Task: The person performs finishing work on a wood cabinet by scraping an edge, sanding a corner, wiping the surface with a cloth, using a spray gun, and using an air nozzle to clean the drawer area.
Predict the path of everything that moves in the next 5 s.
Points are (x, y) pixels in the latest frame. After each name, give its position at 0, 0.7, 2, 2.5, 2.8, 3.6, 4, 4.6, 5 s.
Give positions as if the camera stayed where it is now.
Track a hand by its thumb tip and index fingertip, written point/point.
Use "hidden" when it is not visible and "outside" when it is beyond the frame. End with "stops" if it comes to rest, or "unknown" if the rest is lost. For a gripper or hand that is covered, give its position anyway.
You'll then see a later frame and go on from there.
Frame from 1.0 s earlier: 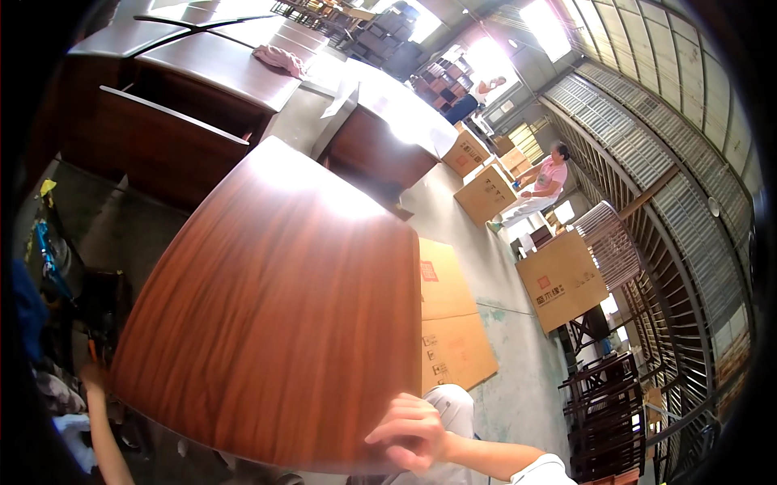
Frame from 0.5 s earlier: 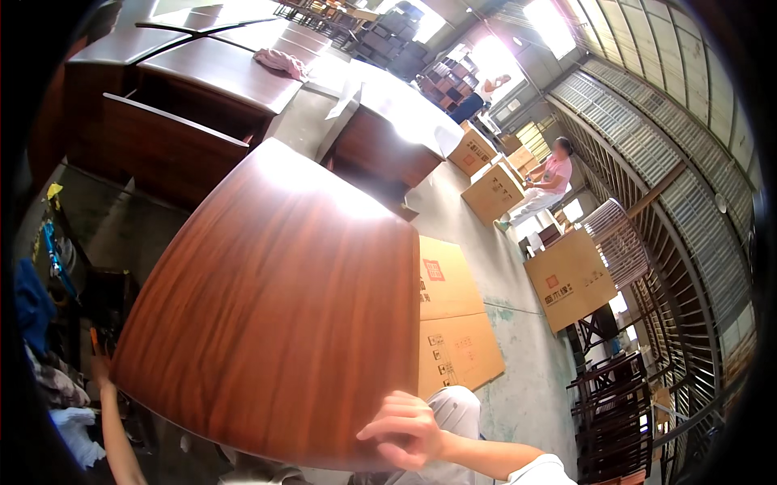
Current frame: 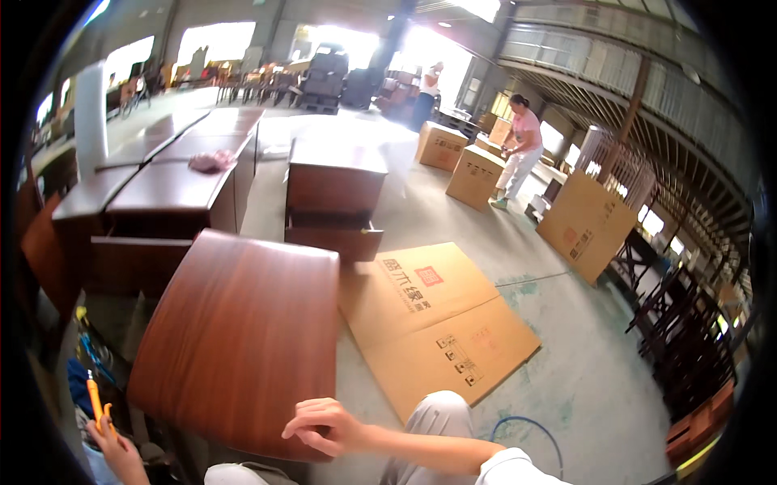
orange air blow gun: (96, 403) (478, 399) (555, 408) (537, 444) (561, 314) (401, 374) (401, 400) (422, 333) (471, 294)
blue air hose with orange coupler: (528, 422) (528, 422) (542, 443) (492, 422) (522, 435) (491, 406) (481, 410) (497, 400) (551, 398)
upper wooden cabinet drawer: hidden (330, 361) (330, 361) (330, 361) (330, 361) (330, 361) (330, 361) (333, 353) (352, 370)
left hand: (112, 439)/(101, 416) (428, 419)/(456, 389) (510, 418)/(517, 397) (510, 464)/(512, 445) (526, 366)/(526, 335) (345, 417)/(332, 395) (349, 471)/(333, 454) (332, 363)/(308, 350) (413, 379)/(384, 363)
right hand: (302, 434)/(290, 432) (475, 406)/(479, 402) (564, 415)/(558, 394) (553, 449)/(545, 433) (573, 313)/(546, 296) (410, 380)/(413, 381) (410, 403)/(417, 409) (428, 341)/(429, 354) (469, 309)/(472, 314)

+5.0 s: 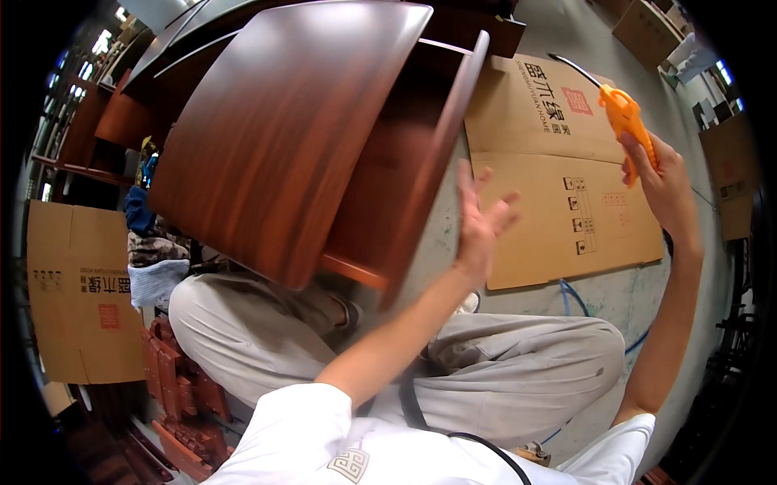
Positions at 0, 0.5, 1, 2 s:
orange air blow gun: (624, 119) (601, 187) (585, 200) (536, 200)
blue air hose with orange coupler: (637, 339) (604, 450) (596, 431) (601, 375)
upper wooden cabinet drawer: (407, 164) (379, 187) (393, 161) (412, 172)
left hand: (502, 210)/(471, 172) (435, 348)/(459, 334) (413, 320)/(407, 270) (440, 301)/(435, 239)
right hand: (617, 138)/(617, 152) (594, 231)/(598, 239) (589, 228)/(584, 227) (571, 188)/(576, 183)

